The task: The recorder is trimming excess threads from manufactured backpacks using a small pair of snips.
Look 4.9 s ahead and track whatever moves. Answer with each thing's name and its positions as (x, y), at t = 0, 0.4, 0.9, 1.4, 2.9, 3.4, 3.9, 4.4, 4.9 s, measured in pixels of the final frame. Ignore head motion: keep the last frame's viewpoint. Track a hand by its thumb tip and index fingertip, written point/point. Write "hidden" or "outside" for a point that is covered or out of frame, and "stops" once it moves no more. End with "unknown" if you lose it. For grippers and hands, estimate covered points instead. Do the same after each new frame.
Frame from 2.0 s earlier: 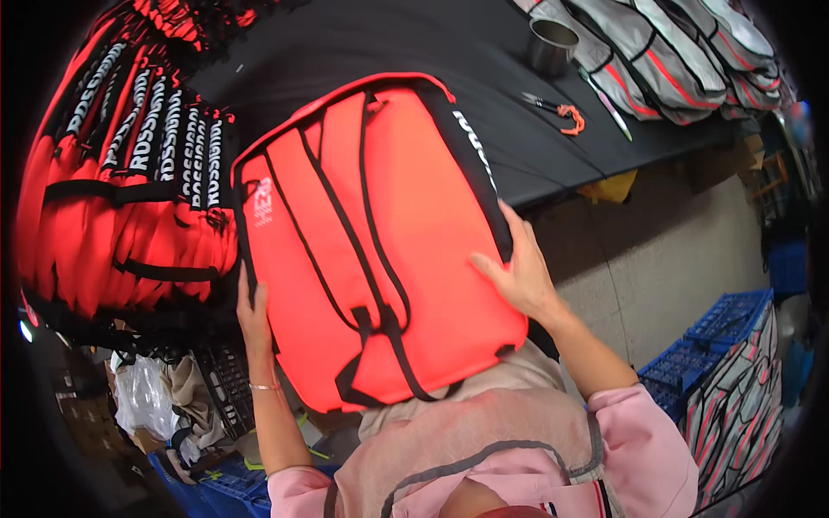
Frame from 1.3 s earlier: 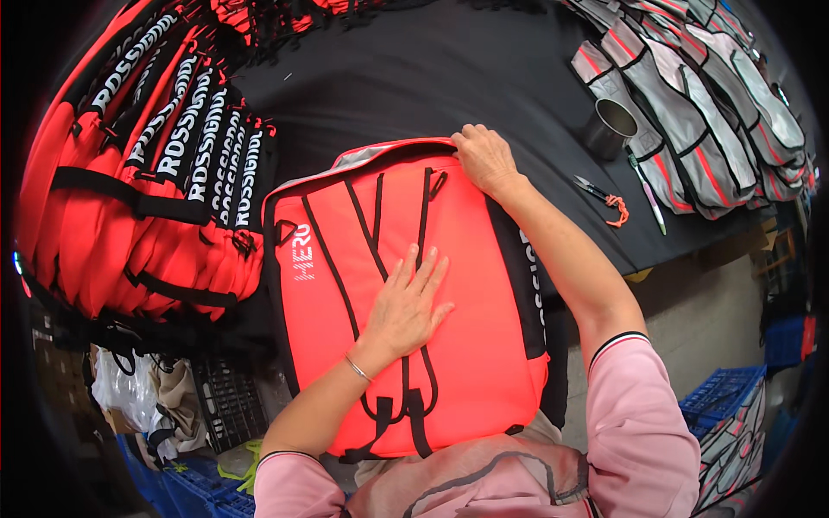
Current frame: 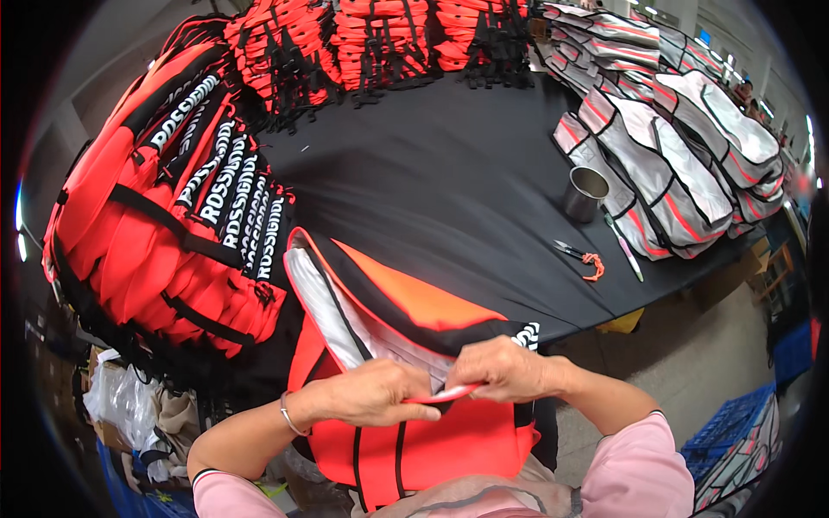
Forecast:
neon red and black HERO backpack: (414, 382) (411, 389) (432, 383) (399, 385) (353, 475) (402, 399) (438, 384) (481, 364) (482, 362)
left hand: (436, 416)/(413, 405) (431, 397)/(428, 391) (447, 363)/(448, 353) (360, 319)/(380, 276) (377, 485)/(355, 470) (351, 397)/(374, 339) (347, 368)/(363, 323) (343, 304)/(348, 284) (324, 294)/(344, 297)
right hand: (469, 395)/(451, 387) (428, 372)/(453, 382) (428, 288)/(441, 293) (457, 303)/(464, 310) (427, 491)/(423, 468) (364, 306)/(397, 334) (371, 294)/(384, 290) (359, 323)/(389, 292) (362, 322)/(396, 317)

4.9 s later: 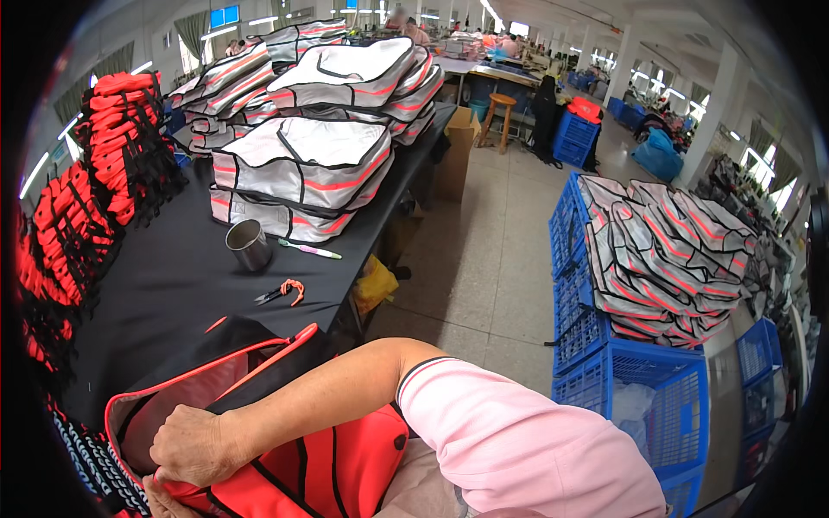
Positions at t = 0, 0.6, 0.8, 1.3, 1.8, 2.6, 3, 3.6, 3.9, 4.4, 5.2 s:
neon red and black HERO backpack: (266, 438) (254, 441) (253, 432) (259, 435) (262, 444) (250, 441) (271, 440) (263, 448) (272, 465) stops
thread snips with orange cord: (271, 295) (271, 295) (271, 295) (271, 295) (271, 295) (271, 295) (271, 295) (278, 303) (208, 324) (236, 395) (229, 337)
left hand: (152, 483)/(167, 476) (145, 472)/(148, 463) (141, 461)/(139, 452) (136, 448)/(122, 435) (180, 477)/(157, 460) (126, 400)/(113, 386) (161, 386)/(145, 381) (236, 383)/(201, 371) (267, 412)/(231, 399) (239, 423)/(230, 411) (219, 420)/(209, 408)
right hand: (174, 481)/(187, 462) (224, 408)/(198, 375) (236, 372)/(211, 329) (198, 377)/(216, 351) (215, 365)/(198, 338) (136, 357)/(147, 346) (175, 366)/(167, 348) (290, 302)/(287, 293) (221, 334)/(214, 320) (237, 394)/(238, 380) (229, 333)/(230, 330)

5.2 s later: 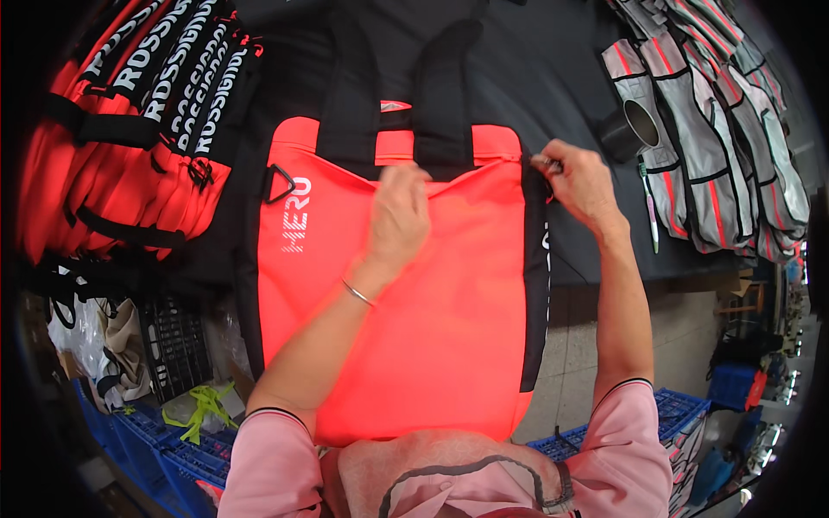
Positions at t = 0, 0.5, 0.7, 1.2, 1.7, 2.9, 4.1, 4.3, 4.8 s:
neon red and black HERO backpack: (398, 285) (400, 272) (401, 267) (395, 257) (392, 259) (394, 262) (392, 257) stops
thread snips with orange cord: (552, 166) (471, 182) (484, 176) (447, 145) (451, 147) (452, 147) (457, 146) (451, 143) (444, 138)
left hand: (419, 186)/(425, 165) (425, 119)/(420, 133) (426, 116)/(415, 141) (417, 115)/(415, 147) (417, 117)/(417, 152) (418, 117)/(416, 151) (416, 118)/(415, 145) (415, 116)/(410, 147) (416, 116)/(406, 143)
right hand: (549, 159)/(553, 158) (455, 175)/(466, 155) (458, 171)/(467, 146) (444, 154)/(463, 142) (450, 154)/(466, 146) (450, 153)/(465, 146) (461, 157)/(473, 139) (456, 153)/(467, 135) (453, 146)/(461, 131)

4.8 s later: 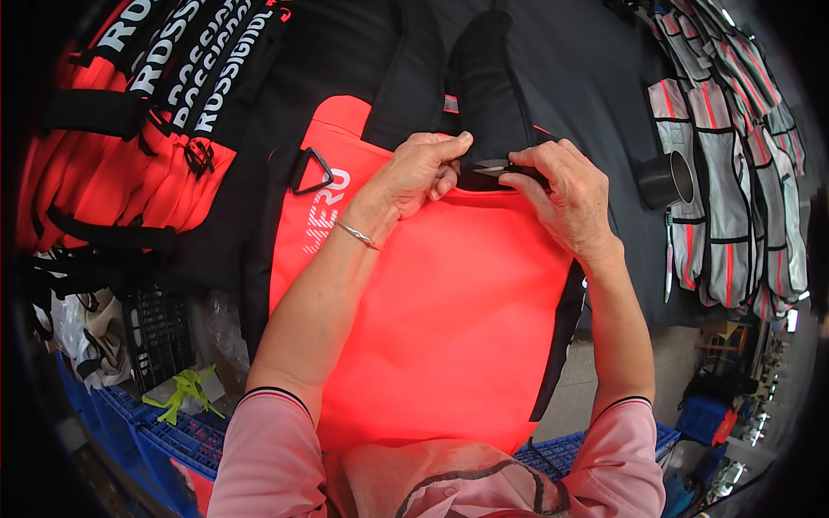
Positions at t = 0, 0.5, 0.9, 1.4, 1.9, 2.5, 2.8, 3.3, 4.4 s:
thread snips with orange cord: (506, 168) (515, 167) (506, 163) (500, 163) (534, 161) (515, 160) (514, 159) (522, 155) (563, 141)
left hand: (470, 130)/(453, 159) (469, 129)/(453, 159) (469, 129)/(452, 159) (468, 128)/(452, 158) (471, 126)/(454, 159) (476, 126)/(461, 159) (473, 125)/(460, 161) (476, 141)/(467, 158) (517, 208)/(508, 197)
right hand: (509, 175)/(523, 162) (518, 176)/(530, 159) (505, 171)/(523, 158) (502, 170)/(521, 159) (530, 172)/(541, 159) (513, 165)/(532, 157) (512, 162)/(531, 159) (519, 159)/(534, 152) (533, 138)/(556, 139)

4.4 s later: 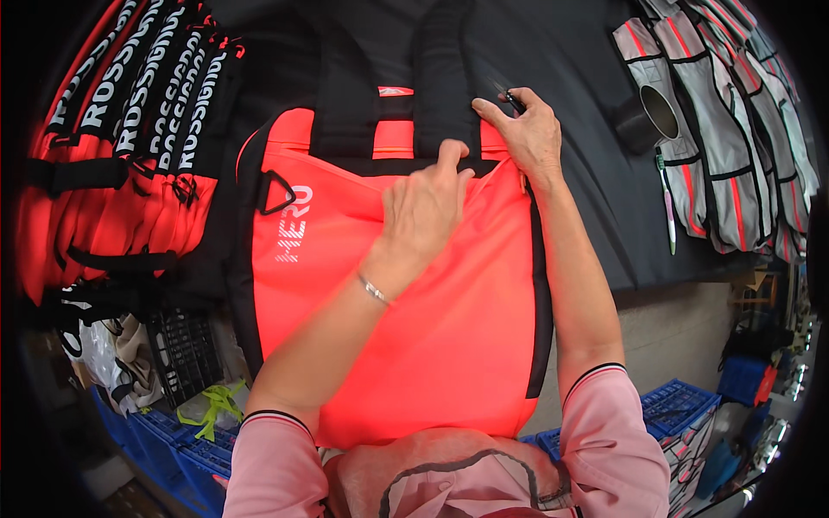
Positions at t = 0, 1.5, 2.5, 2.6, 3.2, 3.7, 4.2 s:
thread snips with orange cord: (512, 101) (495, 123) (495, 121) (495, 121) (505, 109) (495, 105) (506, 110)
left hand: (468, 177)/(457, 168) (463, 165)/(449, 119) (462, 165)/(449, 122) (462, 165)/(450, 122) (464, 163)/(451, 121) (489, 237)/(465, 192) (353, 214)/(328, 213)
right hand: (475, 105)/(508, 101) (496, 130)/(510, 117) (499, 127)/(508, 114) (501, 127)/(508, 115) (499, 116)/(506, 111) (477, 118)/(503, 101) (487, 119)/(510, 107)

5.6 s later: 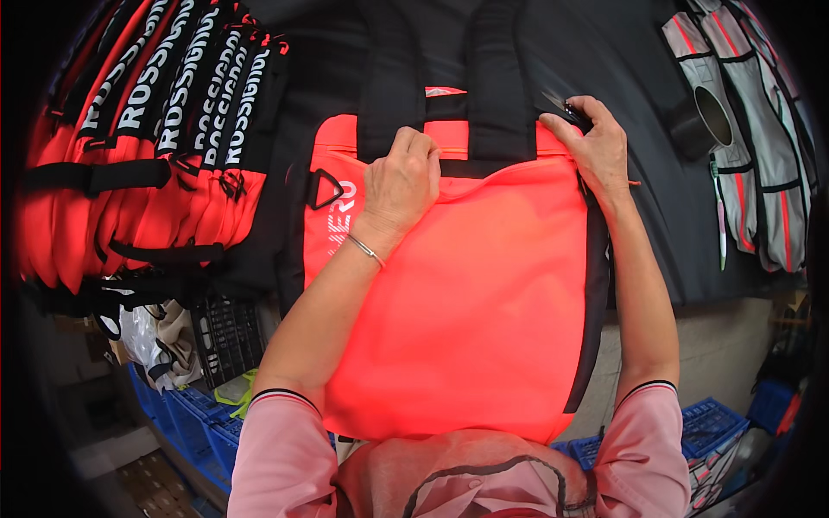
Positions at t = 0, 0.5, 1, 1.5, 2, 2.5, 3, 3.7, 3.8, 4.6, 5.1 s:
thread snips with orange cord: (569, 110) (571, 110) (570, 111) (536, 92) (484, 161) (490, 168) (451, 153) (482, 118) (515, 102) (506, 129) (561, 102)
left hand: (438, 154)/(429, 155) (439, 152)/(434, 151) (448, 180)/(432, 180) (453, 173)/(443, 174) (444, 164)/(438, 172) (424, 151)/(423, 153) (411, 140)/(407, 154) (424, 197)/(418, 205) (452, 292)/(446, 295) (359, 202)/(348, 189) (379, 207)/(372, 163)
right hand: (546, 116)/(569, 109) (546, 115)/(569, 110) (549, 117)/(569, 110) (526, 115)/(546, 97) (484, 169)/(506, 157) (484, 171)/(507, 166) (446, 164)/(466, 150) (473, 120)/(487, 125) (487, 103)/(494, 112) (484, 128)/(494, 135) (544, 82)/(528, 105)

